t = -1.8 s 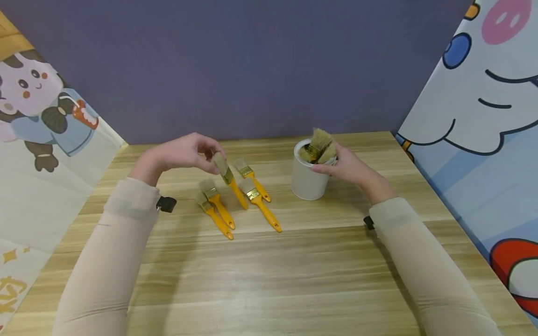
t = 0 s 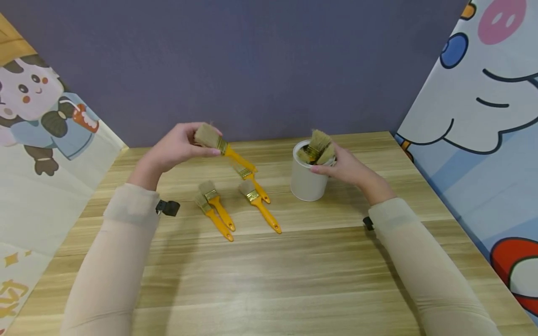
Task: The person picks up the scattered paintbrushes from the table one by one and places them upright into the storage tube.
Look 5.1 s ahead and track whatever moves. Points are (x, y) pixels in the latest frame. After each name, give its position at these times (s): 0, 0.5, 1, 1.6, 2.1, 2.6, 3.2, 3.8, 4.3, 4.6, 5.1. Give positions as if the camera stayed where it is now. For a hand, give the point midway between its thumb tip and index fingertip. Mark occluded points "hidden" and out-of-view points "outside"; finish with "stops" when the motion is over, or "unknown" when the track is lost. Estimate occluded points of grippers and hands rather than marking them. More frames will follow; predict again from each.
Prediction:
yellow-handled paintbrush: (226, 149) (262, 113) (288, 123) (297, 132) (299, 140) (309, 143) (309, 143) (309, 143) (309, 143) (309, 143) hidden
left hand: (222, 144) (255, 107) (290, 114) (299, 127) (303, 139) (307, 129) (283, 128) (225, 146) (206, 175) (213, 190) (218, 189)

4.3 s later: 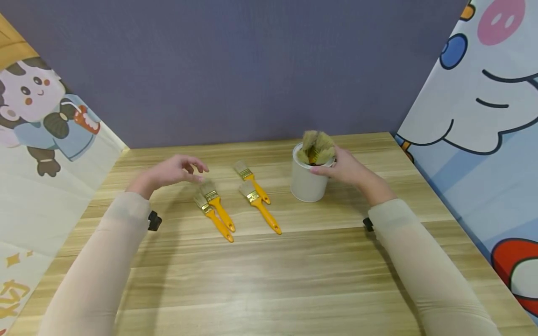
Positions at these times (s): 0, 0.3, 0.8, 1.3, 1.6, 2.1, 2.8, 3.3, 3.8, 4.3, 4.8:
yellow-handled paintbrush: (216, 203) (217, 202) (221, 197) (221, 197) (222, 197) (221, 196) (225, 195) (225, 195) (225, 195) (222, 189) (237, 118)
left hand: (206, 176) (213, 190) (218, 190) (219, 187) (218, 191) (218, 194) (218, 195) (217, 195) (217, 196) (212, 184) (236, 108)

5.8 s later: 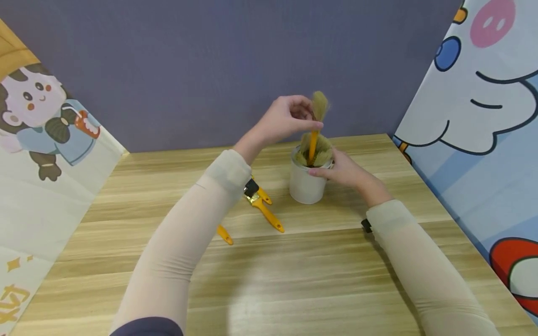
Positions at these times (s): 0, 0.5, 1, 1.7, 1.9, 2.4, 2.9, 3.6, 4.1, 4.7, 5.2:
yellow-handled paintbrush: (317, 129) (317, 134) (318, 138) (315, 138) (316, 143) hidden hidden hidden hidden hidden hidden
left hand: (322, 119) (324, 125) (324, 134) (318, 139) (321, 136) (310, 132) (307, 158) (331, 142) (320, 137) (255, 142) (208, 198)

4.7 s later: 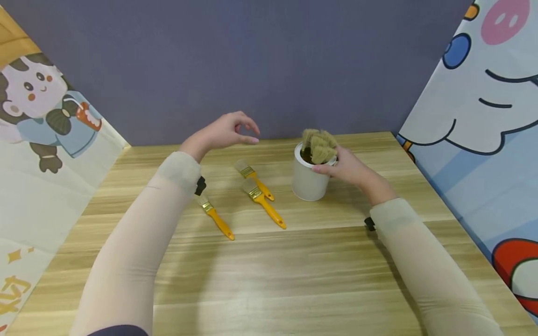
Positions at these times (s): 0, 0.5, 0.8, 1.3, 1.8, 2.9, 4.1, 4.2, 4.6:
yellow-handled paintbrush: (214, 214) (214, 214) (214, 214) (217, 212) (219, 188) (306, 120) (319, 135) (320, 136) hidden
left hand: (260, 138) (211, 193) (210, 208) (207, 209) (211, 184) (307, 105) (318, 135) stops

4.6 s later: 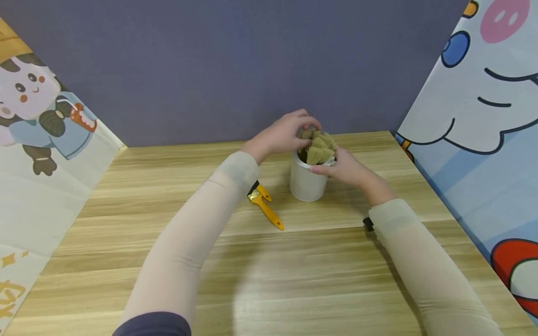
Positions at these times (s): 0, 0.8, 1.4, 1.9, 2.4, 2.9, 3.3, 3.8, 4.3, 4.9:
yellow-handled paintbrush: (260, 202) (260, 202) (260, 202) (260, 202) (259, 203) (257, 206) (256, 205) (250, 201) (245, 178) (266, 128)
left hand: (320, 134) (296, 122) (254, 153) (254, 186) (253, 196) (248, 201) (246, 200) (238, 196) (237, 172) (263, 114)

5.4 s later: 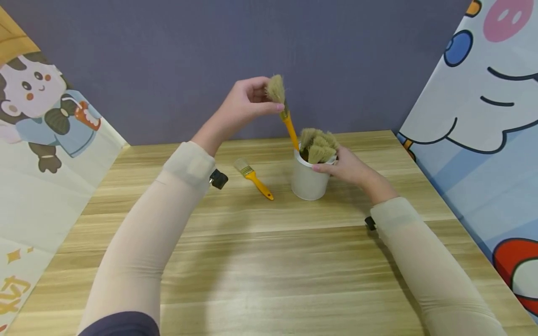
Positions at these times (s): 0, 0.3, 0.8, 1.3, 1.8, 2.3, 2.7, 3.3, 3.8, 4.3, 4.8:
yellow-handled paintbrush: (285, 115) (290, 117) (306, 134) (313, 137) (312, 142) hidden hidden hidden hidden hidden hidden
left hand: (285, 100) (293, 102) (311, 120) (316, 130) (315, 144) (320, 147) (321, 142) (307, 135) (262, 150) (250, 173) (249, 174)

